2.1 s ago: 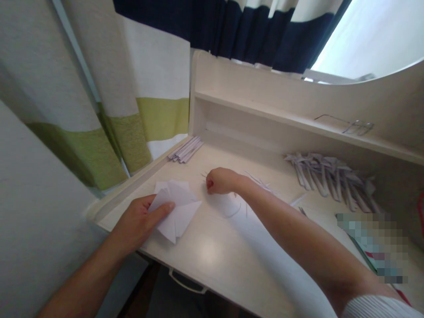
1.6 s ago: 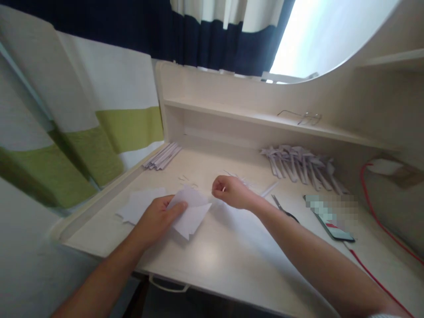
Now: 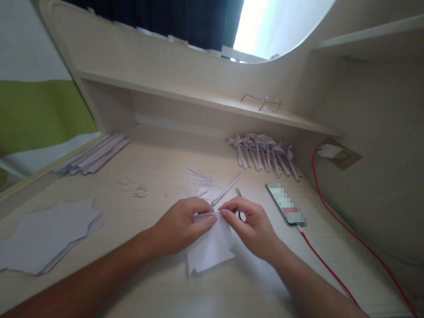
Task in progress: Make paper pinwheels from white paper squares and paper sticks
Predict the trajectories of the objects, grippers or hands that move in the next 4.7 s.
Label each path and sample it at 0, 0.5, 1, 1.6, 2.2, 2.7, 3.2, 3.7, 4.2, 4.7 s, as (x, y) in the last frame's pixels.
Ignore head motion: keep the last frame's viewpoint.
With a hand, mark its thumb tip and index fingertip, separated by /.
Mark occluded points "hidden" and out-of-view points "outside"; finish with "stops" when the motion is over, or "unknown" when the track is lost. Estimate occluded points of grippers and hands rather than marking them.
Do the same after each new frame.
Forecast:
white paper pinwheel sheet: (210, 242) (206, 243) (205, 245) (204, 244) (203, 247) (206, 248) (207, 246) (207, 245) (206, 241) (208, 238)
left hand: (215, 218)/(214, 226) (215, 214)/(218, 220) (215, 213)/(214, 218) (215, 213)/(215, 212) stops
right hand: (222, 211)/(219, 217) (222, 216)/(218, 212) (221, 218)/(220, 216) (225, 217)/(223, 215) (226, 217)/(225, 215) (224, 215)/(224, 214) (226, 215)/(225, 213) (227, 215)/(224, 214) (226, 214)/(224, 212) (225, 220)/(222, 211)

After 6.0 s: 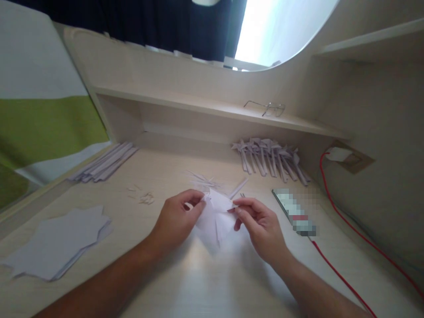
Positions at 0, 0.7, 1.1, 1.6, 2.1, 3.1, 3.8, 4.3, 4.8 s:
white paper pinwheel sheet: (216, 216) (217, 230) (221, 220) (221, 218) (218, 230) (215, 232) (215, 240) (216, 232) (215, 214)
small thin pin stick: (233, 208) (223, 220) (222, 220) (221, 221) (222, 223) (222, 223) (221, 224) (220, 223) (225, 216)
left hand: (206, 203)/(208, 203) (211, 216)/(221, 219) (213, 218)/(221, 217) (216, 219)/(222, 212) (213, 221)/(219, 217) (212, 221)/(221, 220) (214, 225)/(221, 224) (212, 226)/(218, 223) (206, 205)/(201, 198)
right hand: (236, 209)/(234, 205) (233, 228)/(225, 223) (233, 230)/(225, 225) (231, 228)/(224, 225) (231, 230)/(223, 227) (228, 228)/(222, 225) (229, 229)/(221, 228) (223, 235)/(221, 222) (228, 220)/(227, 215)

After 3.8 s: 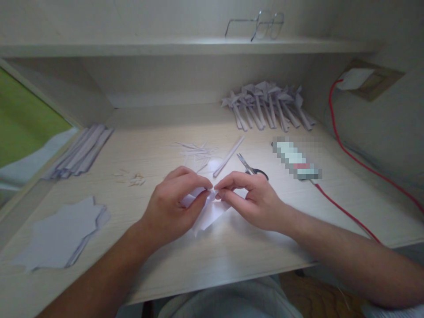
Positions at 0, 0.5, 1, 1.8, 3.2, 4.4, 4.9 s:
white paper pinwheel sheet: (210, 206) (211, 198) (207, 181) (209, 183) (211, 190) (205, 211) (207, 209)
small thin pin stick: (214, 190) (214, 188) (218, 180) (222, 176) (217, 184) (216, 196) (216, 194)
left hand: (206, 192)/(213, 190) (205, 193)/(211, 190) (195, 174)/(188, 167) (197, 177)/(202, 177) (203, 187)/(213, 187) (206, 198)/(210, 200) (202, 197)/(208, 198)
right hand: (224, 193)/(215, 194) (219, 199)/(214, 188) (223, 184)/(220, 179) (221, 180)/(224, 178) (222, 189)/(219, 186) (218, 198)/(217, 197) (218, 197)/(216, 197)

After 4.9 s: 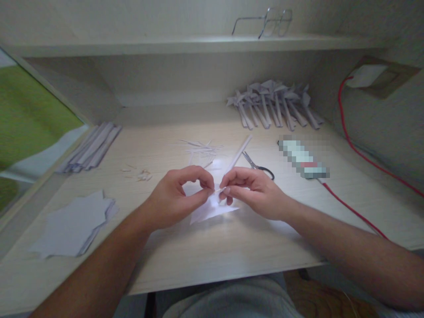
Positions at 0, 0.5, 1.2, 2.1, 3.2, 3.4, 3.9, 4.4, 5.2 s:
white paper pinwheel sheet: (213, 203) (215, 204) (214, 207) (215, 182) (215, 185) (215, 186) (216, 191) stops
small thin pin stick: (222, 189) (220, 191) (218, 195) (223, 178) (222, 180) (222, 180) (222, 185) (221, 188) (222, 189)
left hand: (208, 191)/(214, 193) (209, 192)/(215, 193) (214, 191)/(211, 188) (206, 178)/(211, 177) (211, 182)/(216, 183) (212, 183)/(216, 185) (215, 187)/(218, 191) (218, 190)/(221, 195) (211, 188)/(214, 189)
right hand: (224, 192)/(222, 192) (230, 193)/(222, 194) (228, 198)/(215, 198) (225, 181)/(223, 179) (229, 183)/(223, 183) (229, 184)/(223, 184) (232, 185)/(222, 186) (231, 187)/(222, 190) (229, 190)/(225, 191)

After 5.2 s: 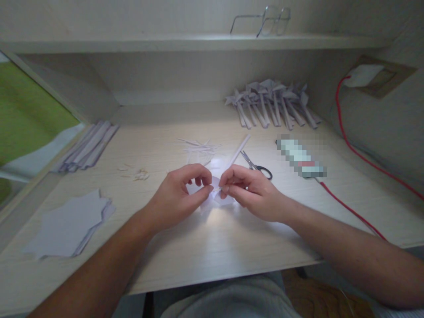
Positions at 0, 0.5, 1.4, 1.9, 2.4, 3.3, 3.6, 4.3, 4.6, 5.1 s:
white paper pinwheel sheet: (215, 192) (215, 179) (215, 180) (214, 177) (217, 165) (220, 168) (220, 169) (223, 170) (225, 171) (225, 173)
small thin pin stick: (220, 187) (221, 181) (219, 184) (220, 183) (228, 171) (229, 171) (227, 172) hidden hidden hidden
left hand: (208, 187)/(212, 188) (206, 185)/(214, 185) (207, 185)/(213, 185) (209, 186)/(216, 177) (223, 191)/(227, 180) (219, 173)/(221, 173) (224, 188)/(232, 177) (220, 181)/(228, 174) (222, 178)/(225, 172) (219, 181)/(222, 177)
right hand: (227, 189)/(222, 190) (226, 184)/(223, 183) (224, 189)/(223, 185) (222, 183)/(226, 183) (230, 173)/(234, 171) (232, 174)/(231, 172) (230, 174)/(230, 174) (232, 177)/(232, 179) (234, 179)/(235, 182) (237, 179)/(240, 185)

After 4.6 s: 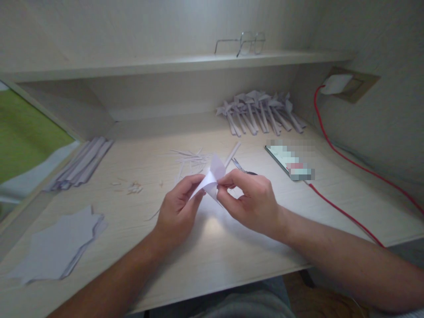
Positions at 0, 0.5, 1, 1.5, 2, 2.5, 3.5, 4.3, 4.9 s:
white paper pinwheel sheet: (211, 180) (211, 183) (210, 190) (213, 198) (213, 198) (213, 195) (212, 189) (209, 191) (212, 196)
left hand: (209, 187)/(213, 181) (206, 191)/(208, 186) (203, 199)/(205, 189) (204, 208)/(204, 199) (206, 205)/(204, 198) (200, 201)/(206, 195) (203, 191)/(208, 192) (200, 190)/(204, 192) (204, 199)/(207, 202)
right hand: (220, 187)/(222, 191) (222, 188)/(225, 193) (212, 193)/(214, 188) (214, 197)/(212, 192) (213, 197)/(213, 194) (214, 197)/(218, 194) (211, 194)/(217, 190) (207, 195)/(211, 191) (214, 199)/(217, 206)

